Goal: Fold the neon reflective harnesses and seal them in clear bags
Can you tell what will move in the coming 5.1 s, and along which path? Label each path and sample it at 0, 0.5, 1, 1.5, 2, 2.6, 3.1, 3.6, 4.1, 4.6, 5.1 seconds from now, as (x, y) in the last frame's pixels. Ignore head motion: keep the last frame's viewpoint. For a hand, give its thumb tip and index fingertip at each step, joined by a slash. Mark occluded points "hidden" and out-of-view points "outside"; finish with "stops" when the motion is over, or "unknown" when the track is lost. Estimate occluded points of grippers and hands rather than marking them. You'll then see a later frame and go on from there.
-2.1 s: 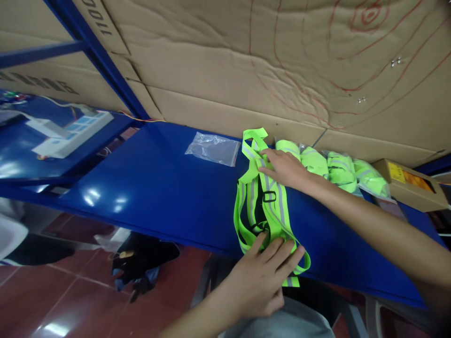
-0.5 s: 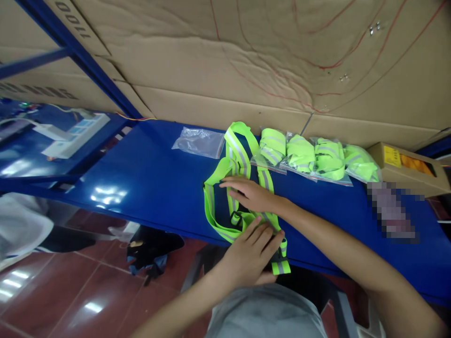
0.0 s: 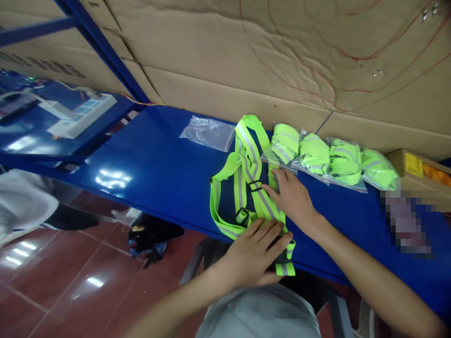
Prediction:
left hand: (285, 278)/(291, 236) (282, 279)/(293, 240) (280, 276)/(295, 241) (282, 279)/(296, 246) (284, 269)/(299, 248) (282, 265)/(297, 252) (284, 273)/(301, 263) (283, 281)/(296, 267) (270, 257)/(280, 243) (277, 268)/(275, 263) (278, 246)/(270, 226)
right hand: (266, 185)/(272, 173) (283, 176)/(279, 168) (280, 182)/(270, 176) (244, 219)/(251, 216) (241, 195)/(250, 199) (255, 213)/(256, 211) (251, 195)/(254, 197) (251, 178)/(250, 175) (273, 188)/(267, 185) (262, 201)/(267, 185) (265, 183)/(267, 173)

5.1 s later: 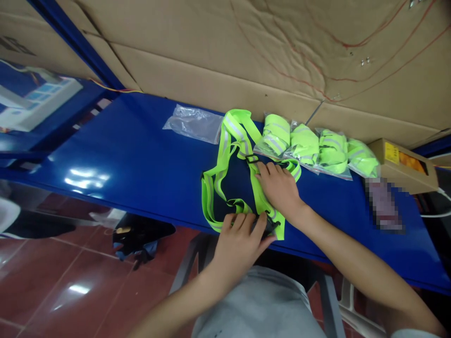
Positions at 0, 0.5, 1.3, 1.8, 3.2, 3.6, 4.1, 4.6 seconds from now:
neon yellow-green reflective harness: (244, 173) (247, 176) (246, 183) (244, 183) (236, 178) (235, 182) (235, 185) (235, 178)
left hand: (273, 235)/(265, 216) (266, 243)/(266, 219) (267, 258)/(270, 237) (268, 258)/(272, 239) (255, 244)/(265, 231) (258, 250)/(268, 233) (257, 253)/(269, 232) (254, 245)/(263, 228)
right hand: (258, 175)/(260, 165) (291, 186)/(291, 186) (268, 159)/(273, 160) (269, 179)/(271, 184) (255, 155)/(254, 148) (252, 159)/(249, 156) (240, 158)/(241, 171) (256, 138)/(251, 143)

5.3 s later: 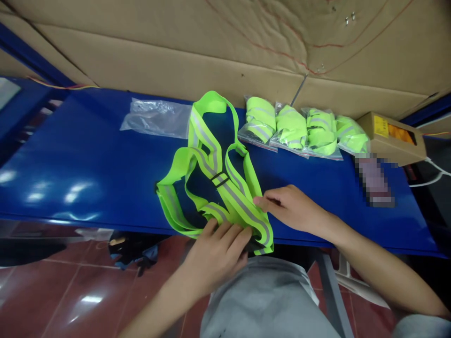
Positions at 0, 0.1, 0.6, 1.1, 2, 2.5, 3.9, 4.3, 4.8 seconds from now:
neon yellow-green reflective harness: (217, 177) (218, 178) (220, 184) (216, 188) (229, 180) (233, 176) (231, 180) (230, 168) (240, 178)
left hand: (241, 243)/(248, 233) (242, 248)/(250, 229) (251, 252)/(255, 222) (265, 255)/(273, 220) (267, 253)/(276, 218) (264, 252)/(272, 219) (261, 250)/(276, 222) (258, 252)/(271, 222) (245, 243)/(249, 245)
right hand: (253, 199)/(272, 212) (252, 201)/(266, 206) (249, 188)/(241, 171) (209, 162)/(182, 152) (212, 131)/(201, 134) (228, 126)/(212, 122) (200, 147)/(197, 137) (207, 204)/(195, 192) (216, 192)/(204, 183)

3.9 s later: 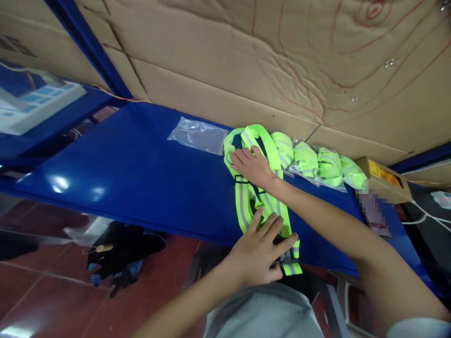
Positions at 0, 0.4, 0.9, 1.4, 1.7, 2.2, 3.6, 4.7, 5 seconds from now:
neon yellow-green reflective harness: (259, 195) (260, 185) (267, 195) (267, 197) (271, 196) (267, 195) (281, 212) (281, 208) (281, 208)
left hand: (282, 264)/(298, 238) (278, 267)/(292, 238) (267, 256)/(274, 257) (262, 256)/(277, 242) (268, 250)/(276, 239) (265, 262)/(276, 242) (285, 255)/(316, 237) (288, 250)/(307, 223) (287, 253)/(307, 226)
right hand: (235, 164)/(233, 155) (241, 213)/(229, 201) (247, 204)/(235, 195) (246, 189)/(242, 181) (272, 202)/(262, 197) (291, 267)/(283, 253) (328, 275)/(308, 274) (332, 279)/(321, 280) (330, 278)/(320, 276)

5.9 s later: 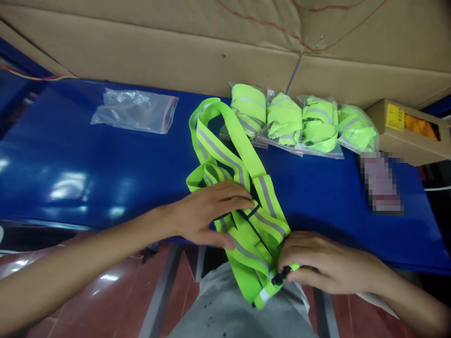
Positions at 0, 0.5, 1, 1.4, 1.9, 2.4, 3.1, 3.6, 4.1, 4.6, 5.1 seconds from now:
neon yellow-green reflective harness: (240, 195) (242, 195) (242, 195) (240, 192) (243, 169) (242, 165) (244, 164) (247, 164) (250, 158) (248, 158) (253, 162)
left hand: (237, 252)/(259, 206) (239, 199)/(251, 196) (233, 192)/(250, 190) (274, 259)/(291, 227) (261, 213)/(276, 202) (273, 210)/(274, 198) (271, 201)/(282, 190) (274, 208)/(283, 198) (278, 207)/(293, 199) (269, 202)/(287, 196) (275, 202)/(288, 196)
right hand: (288, 283)/(281, 279) (286, 280)/(279, 276) (283, 276)/(277, 271) (283, 276)/(281, 273) (279, 236)/(272, 230) (276, 233)/(267, 230) (267, 255)/(260, 224) (274, 238)/(258, 229) (256, 237)/(246, 227) (263, 220)/(247, 208) (250, 268)/(250, 228)

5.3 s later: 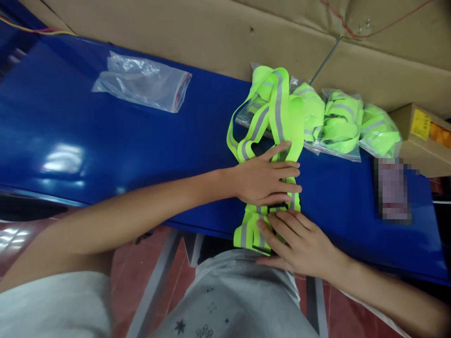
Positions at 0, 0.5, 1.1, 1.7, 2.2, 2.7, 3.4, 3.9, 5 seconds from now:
neon yellow-green reflective harness: (268, 156) (266, 167) (267, 188) (262, 184) (259, 183) (256, 180) (261, 199) (258, 210) (252, 196)
left hand: (287, 199)/(300, 191) (283, 205)/(298, 190) (282, 210)/(291, 195) (279, 196)/(284, 189) (277, 197)/(281, 186) (276, 194)/(282, 187) (274, 206)/(284, 199) (269, 209)/(278, 192) (269, 188)/(276, 185)
right hand: (257, 260)/(258, 224) (274, 245)/(262, 235) (280, 259)/(260, 247) (260, 249)/(252, 233) (263, 223)/(257, 213) (264, 230)/(256, 211) (253, 265)/(249, 234) (271, 271)/(252, 251) (255, 249)/(239, 227)

